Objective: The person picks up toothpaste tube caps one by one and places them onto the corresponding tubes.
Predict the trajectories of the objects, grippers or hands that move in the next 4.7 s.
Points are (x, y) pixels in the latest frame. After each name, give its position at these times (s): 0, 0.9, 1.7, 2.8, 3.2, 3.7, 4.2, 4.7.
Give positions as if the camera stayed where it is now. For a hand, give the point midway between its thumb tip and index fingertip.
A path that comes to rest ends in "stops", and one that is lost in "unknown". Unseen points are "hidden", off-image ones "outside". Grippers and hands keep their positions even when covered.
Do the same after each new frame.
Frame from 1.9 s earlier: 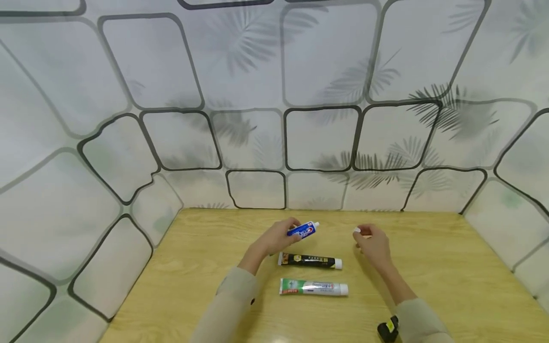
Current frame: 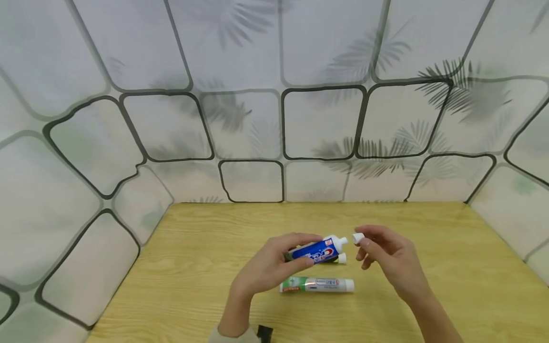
blue and green Crest toothpaste tube: (302, 254) (304, 259) (304, 260) (304, 263) (302, 264) (301, 265) stops
small white toothpaste cap: (359, 238) (350, 245) (349, 247) (349, 253) (348, 253) (347, 253) (347, 256) (348, 258)
left hand: (319, 250) (320, 254) (321, 254) (321, 259) stops
right hand: (359, 236) (351, 245) (350, 246) (350, 250) (348, 250) (348, 249) (350, 256) (350, 254)

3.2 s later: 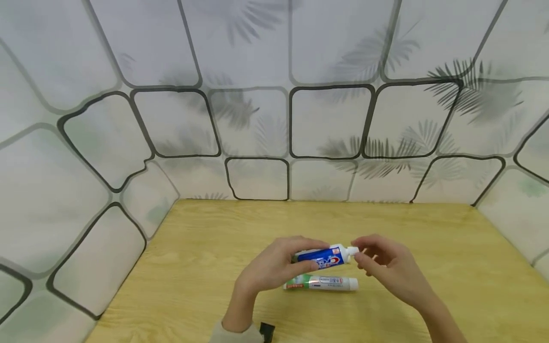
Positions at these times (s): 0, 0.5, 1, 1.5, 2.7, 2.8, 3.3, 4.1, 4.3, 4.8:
right hand: (354, 249) (354, 248) (356, 255) (356, 253) (359, 257) (358, 257) (359, 256) (358, 261) stops

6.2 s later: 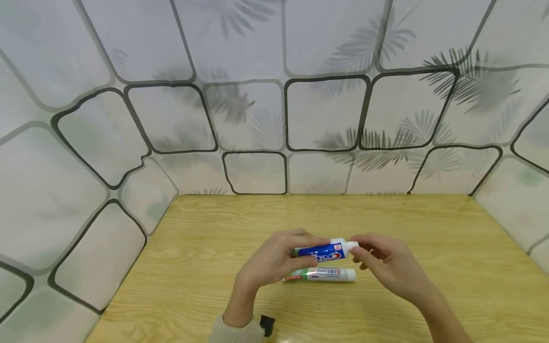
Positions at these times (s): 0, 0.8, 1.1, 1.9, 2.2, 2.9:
blue and green Crest toothpaste tube: (308, 254) (323, 237) (326, 231) (324, 226) (318, 217) (313, 220)
small white toothpaste cap: (353, 247) (375, 230) (380, 227) (371, 228) (359, 219) (345, 221)
left hand: (324, 254) (289, 238) (285, 230) (290, 218) (287, 208) (291, 215)
right hand: (349, 248) (371, 228) (376, 225) (369, 223) (356, 216) (345, 219)

